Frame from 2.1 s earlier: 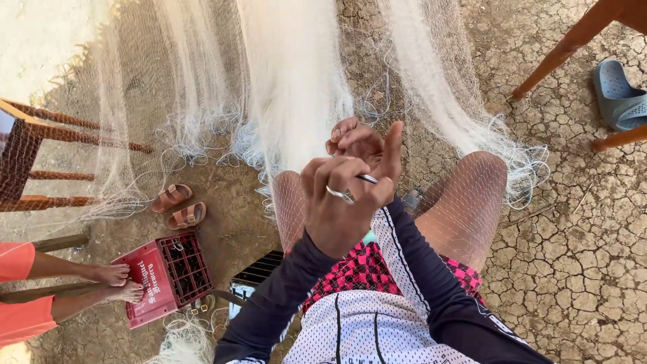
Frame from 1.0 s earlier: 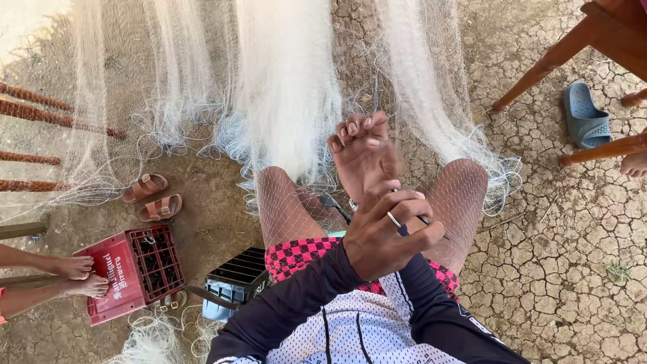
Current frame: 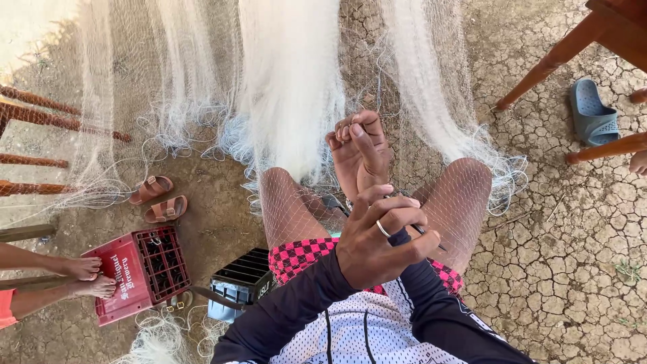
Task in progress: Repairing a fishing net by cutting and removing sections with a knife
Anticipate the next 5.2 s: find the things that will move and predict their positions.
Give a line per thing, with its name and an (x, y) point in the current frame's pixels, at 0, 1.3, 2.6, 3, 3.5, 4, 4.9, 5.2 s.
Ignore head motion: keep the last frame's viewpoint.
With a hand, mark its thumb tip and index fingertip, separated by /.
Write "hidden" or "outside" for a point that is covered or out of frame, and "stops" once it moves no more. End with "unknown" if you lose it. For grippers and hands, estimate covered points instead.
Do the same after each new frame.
thin dark netting needle: (422, 231) (289, 136) hidden hidden hidden hidden hidden hidden
white fishing net: (296, 116) (301, 112) (304, 116) (301, 117) (296, 119) (271, 118) (248, 128) (258, 125)
left hand: (426, 233)/(435, 238) (283, 146)/(294, 131) (296, 198)/(305, 192) (292, 199)/(303, 193) (393, 268)/(427, 281) (398, 290)/(435, 308) (395, 312)/(406, 323) (389, 303)/(405, 315)
right hand: (356, 127)/(358, 119) (356, 130)/(349, 126) (361, 157)/(353, 156) (363, 159)/(356, 160) (373, 151)/(353, 156) (387, 149)/(360, 156) (399, 157)/(378, 165) (422, 163)/(398, 170)

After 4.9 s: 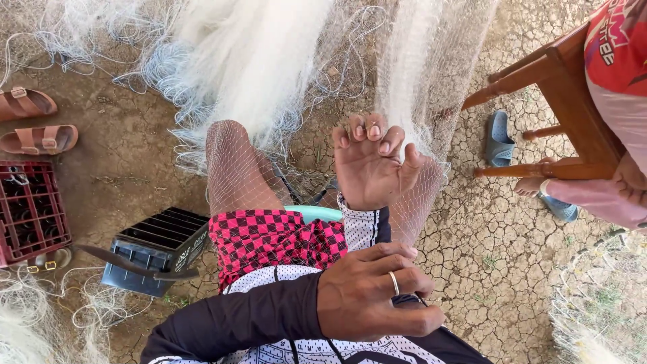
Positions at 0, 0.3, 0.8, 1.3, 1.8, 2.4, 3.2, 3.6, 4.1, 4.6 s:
thin dark netting needle: hidden hidden hidden hidden hidden hidden (371, 113) (397, 109) (403, 95) (413, 71)
white fishing net: (258, 81) (266, 81) (267, 79) (274, 77) (282, 80) (282, 81) (303, 57) (323, 53) (321, 62) (321, 108)
left hand: (432, 307)/(434, 316) (420, 298)/(429, 308) (415, 302)/(427, 312) (415, 308)/(427, 320) (436, 350)/(444, 349) (433, 312)/(439, 325) (386, 118)/(392, 112) (387, 111)/(396, 105) (406, 123)/(417, 120) (408, 59)/(408, 45)
right hand: (397, 153)/(376, 156) (410, 162)/(389, 164) (413, 151)/(382, 152) (418, 155)/(383, 153) (427, 156)/(392, 158) (399, 147)/(398, 142) (426, 119)/(400, 128) (415, 115)/(395, 132) (399, 123)/(382, 136) (405, 118)/(387, 137)

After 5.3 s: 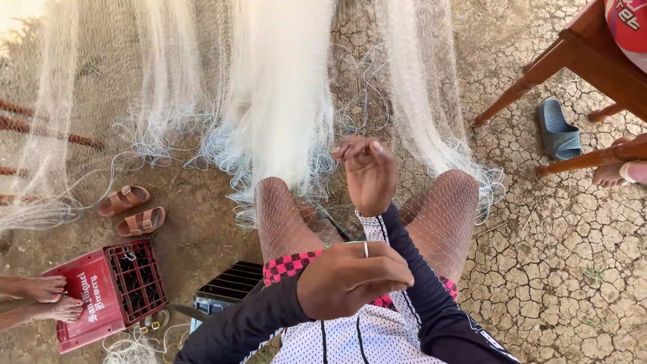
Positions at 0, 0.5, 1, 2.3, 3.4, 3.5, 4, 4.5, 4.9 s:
white fishing net: (286, 119) (290, 117) (303, 82) (306, 120) (290, 122) (292, 121) (311, 121) (331, 109) (331, 109)
left hand: (400, 284)/(410, 283) (367, 223)/(371, 223) (343, 121)/(349, 119) (396, 279)/(408, 282) (385, 257)/(401, 264) (384, 258)/(401, 265) (370, 263)/(389, 268) (360, 273)/(372, 270) (354, 269)/(368, 267)
right hand: (374, 147)/(353, 159) (391, 142)/(360, 152) (388, 119)/(362, 142) (394, 145)/(355, 153) (370, 137)/(374, 141) (367, 138)/(373, 141) (363, 143)/(359, 123) (346, 145)/(344, 137) (342, 140)/(348, 122)

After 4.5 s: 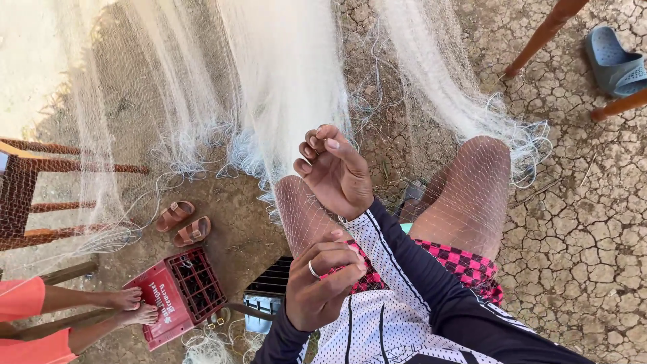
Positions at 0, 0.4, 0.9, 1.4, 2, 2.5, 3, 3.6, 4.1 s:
left hand: (352, 276)/(364, 272) (346, 272)/(362, 268) (344, 269)/(355, 268) (346, 270)/(356, 268) (352, 265)/(361, 265) (355, 267)/(366, 266) (356, 266)/(368, 264) (360, 265)/(371, 264) (354, 272)/(361, 270)
right hand: (326, 145)/(323, 137) (324, 138)/(329, 118) (341, 129)/(336, 106) (337, 138)/(336, 135) (341, 143)/(339, 140) (346, 141)/(341, 138) (346, 138)/(342, 133) (348, 131)/(347, 132) (337, 143)/(337, 141)

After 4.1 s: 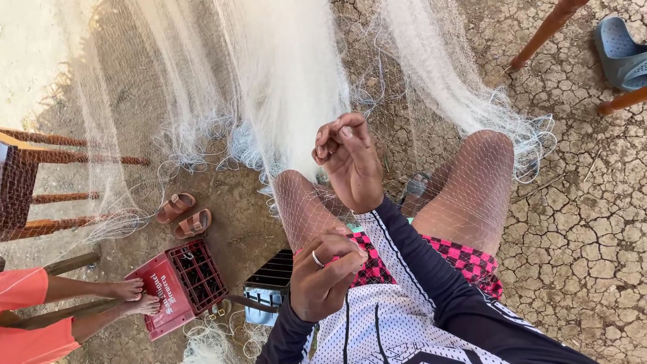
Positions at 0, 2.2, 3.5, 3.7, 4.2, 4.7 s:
large dark-bladed knife: (254, 304) (200, 259) (297, 95) (300, 94) (322, 99) (195, 220)
white fishing net: (298, 111) (254, 146) (286, 123) (288, 123) stops
left hand: (355, 263)/(363, 261) (213, 271)/(202, 271) (338, 135)/(331, 102) (338, 134)/(333, 102) (337, 141)/(338, 109) (216, 235)/(207, 230)
right hand: (339, 134)/(339, 131) (359, 120)/(354, 122) (371, 144)/(366, 143) (372, 144)/(365, 143) (377, 142)/(369, 139) (383, 128)/(377, 112)

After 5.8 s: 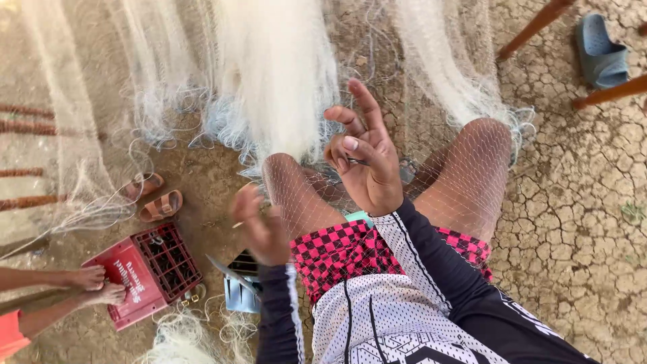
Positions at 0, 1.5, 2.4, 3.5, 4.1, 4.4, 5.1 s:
thin dark netting needle: hidden hidden (322, 86) (407, 193) (412, 203) (405, 198) (408, 213)
white fishing net: (288, 106) (318, 94) (338, 69) (313, 105) (277, 127) (265, 129) (251, 129)
left hand: (271, 210)/(253, 190) (335, 185)/(340, 176) (329, 83)/(325, 92) (431, 201)/(443, 211) (416, 205)/(423, 205) (412, 209)/(424, 208) (415, 224)/(427, 226)
right hand: (346, 143)/(355, 85) (343, 157)/(334, 151) (326, 150)/(322, 146) (346, 153)/(341, 108) (345, 123)/(337, 114) (347, 119)/(343, 112) (362, 126)/(348, 114)

